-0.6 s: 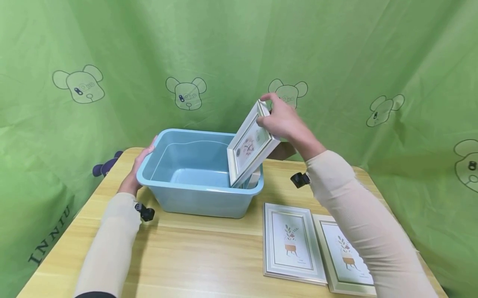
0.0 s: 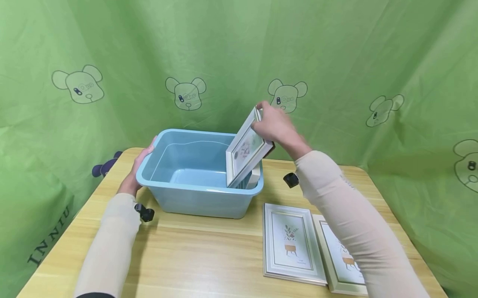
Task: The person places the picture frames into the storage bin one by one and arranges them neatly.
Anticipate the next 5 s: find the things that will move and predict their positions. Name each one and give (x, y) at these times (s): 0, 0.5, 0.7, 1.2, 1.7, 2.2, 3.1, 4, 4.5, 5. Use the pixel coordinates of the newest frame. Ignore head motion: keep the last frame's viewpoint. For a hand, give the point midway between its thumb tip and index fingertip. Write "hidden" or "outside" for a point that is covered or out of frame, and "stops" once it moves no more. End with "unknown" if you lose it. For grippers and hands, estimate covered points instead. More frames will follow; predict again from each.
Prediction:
white picture frame with pink flower print: (247, 149) (244, 153) (244, 154) (242, 159) (242, 162) (242, 166) (241, 168) (242, 165) stops
right hand: (267, 116) (264, 123) (262, 125) (259, 131) (257, 136) (257, 146) (256, 149) (255, 144) (265, 145) (270, 148)

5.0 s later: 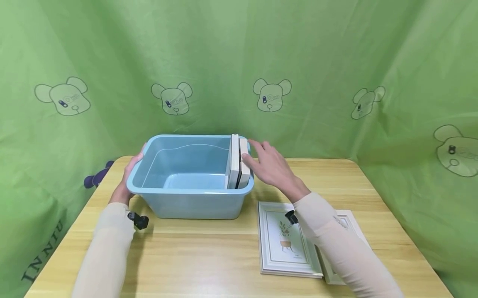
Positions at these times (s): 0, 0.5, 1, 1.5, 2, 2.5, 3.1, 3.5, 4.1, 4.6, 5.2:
white ridged picture frame with deer print: (288, 238) (288, 238) (288, 238) (288, 238) (288, 238) (288, 238) (288, 238) (288, 237) (287, 238) (287, 236) (287, 227)
right hand: (257, 147) (262, 154) (268, 168) (271, 183) (272, 194) (274, 199) (282, 204) (285, 204) (285, 204) (285, 201) (287, 191)

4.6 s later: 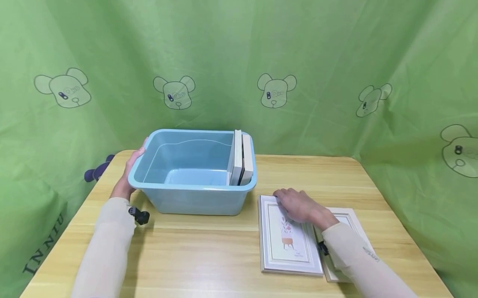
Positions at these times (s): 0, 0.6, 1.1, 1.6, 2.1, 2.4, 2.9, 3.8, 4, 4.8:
white ridged picture frame with deer print: (288, 233) (289, 225) (290, 222) (292, 218) (293, 220) (293, 223) (294, 229) (295, 231) (293, 226) (298, 206)
right hand: (287, 198) (290, 189) (294, 186) (298, 185) (302, 191) (304, 198) (306, 208) (303, 214) (302, 208) (306, 170)

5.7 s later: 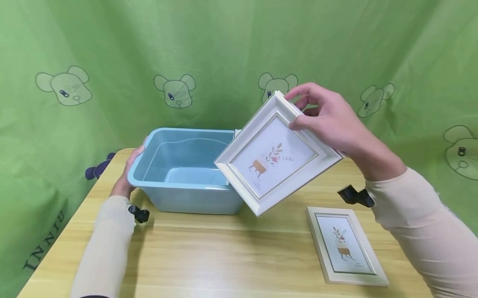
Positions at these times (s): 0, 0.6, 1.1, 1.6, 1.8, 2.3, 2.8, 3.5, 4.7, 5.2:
white ridged picture frame with deer print: (276, 154) (256, 135) (243, 126) (236, 132) (236, 133) (233, 139) (232, 143) (228, 152) (227, 160) (226, 161)
right hand: (298, 113) (283, 96) (272, 91) (259, 97) (257, 99) (253, 105) (250, 109) (245, 123) (241, 143) (242, 140)

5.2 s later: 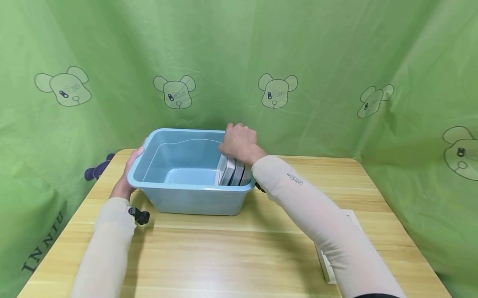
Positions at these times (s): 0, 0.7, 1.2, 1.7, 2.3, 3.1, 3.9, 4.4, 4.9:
right hand: (242, 141) (240, 147) (239, 139) (239, 139) (249, 142) (281, 152) (309, 173) (320, 189) (328, 204)

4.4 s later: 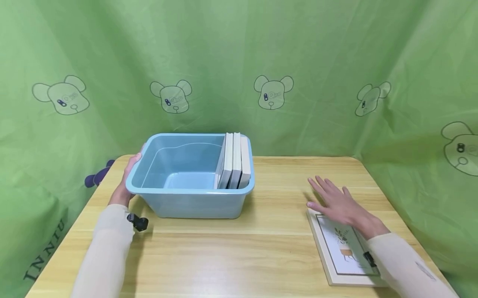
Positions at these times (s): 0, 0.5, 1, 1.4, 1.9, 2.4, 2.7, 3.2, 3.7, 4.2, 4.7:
cream picture frame with deer print: (344, 246) (344, 246) (344, 246) (344, 246) (344, 246) (347, 244) (350, 239) (353, 231) (351, 225) (350, 219) (350, 220)
right hand: (319, 189) (327, 204) (332, 211) (334, 210) (333, 209) (337, 206) (342, 202) (357, 198) (365, 196) (362, 190) (366, 195)

